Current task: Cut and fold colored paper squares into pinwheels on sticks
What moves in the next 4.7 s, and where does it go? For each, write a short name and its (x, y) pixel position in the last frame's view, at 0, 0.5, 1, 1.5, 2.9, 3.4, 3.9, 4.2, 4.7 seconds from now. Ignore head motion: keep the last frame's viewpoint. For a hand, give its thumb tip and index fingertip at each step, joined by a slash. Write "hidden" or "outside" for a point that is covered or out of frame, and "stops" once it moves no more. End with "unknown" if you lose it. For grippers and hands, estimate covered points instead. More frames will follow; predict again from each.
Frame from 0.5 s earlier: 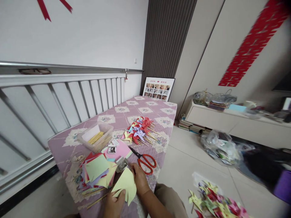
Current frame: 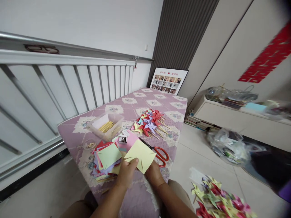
pale yellow paper square with diagonal slits: (134, 163) (128, 149) (128, 156) (129, 159) (127, 157) (128, 156) (128, 156) (131, 160) (136, 167)
right hand: (142, 159)/(139, 153) (143, 160)/(145, 156) (139, 168)/(139, 159) (137, 169)/(134, 165) (131, 164)/(132, 170) (132, 162)/(133, 168) (132, 162)/(133, 169) (143, 157)/(148, 152) (132, 169)/(132, 164)

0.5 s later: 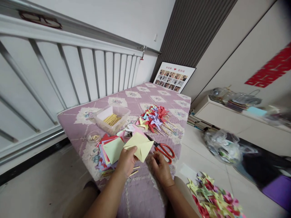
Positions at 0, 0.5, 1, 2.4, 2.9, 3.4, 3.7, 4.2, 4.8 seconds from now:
pale yellow paper square with diagonal slits: (139, 146) (140, 154) (140, 156) (139, 154) (140, 154) (139, 153) (142, 158) (147, 166) (150, 160)
left hand: (138, 146)/(138, 142) (139, 152)/(140, 148) (136, 152)/(139, 147) (140, 156)/(141, 159) stops
right hand: (152, 157)/(153, 153) (151, 166)/(152, 157) (150, 167)/(146, 163) (144, 162)/(144, 168) (145, 160)/(145, 167) (144, 161)/(145, 167) (157, 156)/(160, 150) (145, 167)/(143, 162) (149, 161)/(148, 157)

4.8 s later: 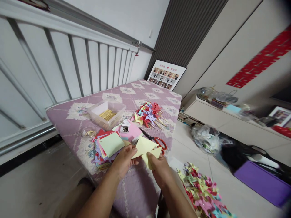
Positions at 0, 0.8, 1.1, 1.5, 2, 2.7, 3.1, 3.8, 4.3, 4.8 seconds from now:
pale yellow paper square with diagonal slits: (146, 151) (139, 146) (138, 146) (136, 147) (138, 149) (138, 149) (139, 148) (142, 152) (146, 160) (147, 160)
left hand: (138, 148)/(141, 148) (139, 148)/(140, 145) (138, 147)/(139, 145) (138, 147)/(139, 143) (140, 149)/(141, 144) (140, 149)/(140, 148) (140, 150)/(141, 147) (139, 154)/(141, 155) (142, 160)/(147, 157) (143, 160)/(148, 155)
right hand: (146, 151)/(145, 148) (140, 148)/(138, 144) (143, 149)/(140, 144) (148, 164)/(150, 157) (144, 164)/(140, 158) (142, 153)/(144, 158) (143, 152)/(145, 158) (153, 147)/(154, 142) (147, 158)/(143, 157) (144, 163)/(141, 159)

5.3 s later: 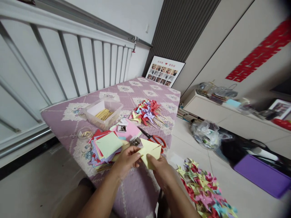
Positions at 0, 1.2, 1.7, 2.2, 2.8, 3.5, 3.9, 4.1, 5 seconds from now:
pale yellow paper square with diagonal slits: (149, 152) (144, 150) (146, 150) (150, 156) (149, 173) (157, 179) (161, 180) (163, 179) (165, 180)
left hand: (142, 153)/(142, 152) (140, 150)/(140, 146) (143, 150)/(143, 146) (149, 154)/(146, 150) (151, 171)/(147, 168) (157, 179)/(155, 177) (164, 181)/(159, 177) (165, 182)/(160, 178) (166, 183)/(163, 180)
right hand: (146, 153)/(145, 151) (141, 150)/(140, 146) (143, 150)/(142, 146) (155, 157)/(150, 154) (161, 186)/(156, 179) (164, 185)/(163, 189) (166, 182)/(167, 189) (168, 182)/(169, 189) (169, 182)/(170, 189)

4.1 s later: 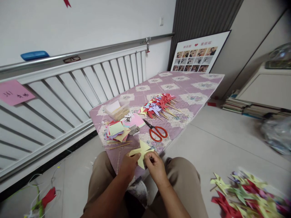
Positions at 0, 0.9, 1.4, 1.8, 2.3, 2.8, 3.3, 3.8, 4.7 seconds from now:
pale yellow paper square with diagonal slits: (142, 153) (144, 154) (138, 153) (137, 157) (137, 162) (136, 162) (140, 163) stops
left hand: (142, 153)/(141, 152) (143, 155)/(143, 154) (135, 153)/(137, 154) unknown
right hand: (146, 155)/(146, 160) (147, 156)/(147, 161) (157, 150)/(156, 150) (146, 160)/(145, 157) (144, 165)/(142, 163) (143, 164)/(143, 165) (142, 162)/(144, 165) (143, 161)/(146, 164) (145, 161)/(147, 164)

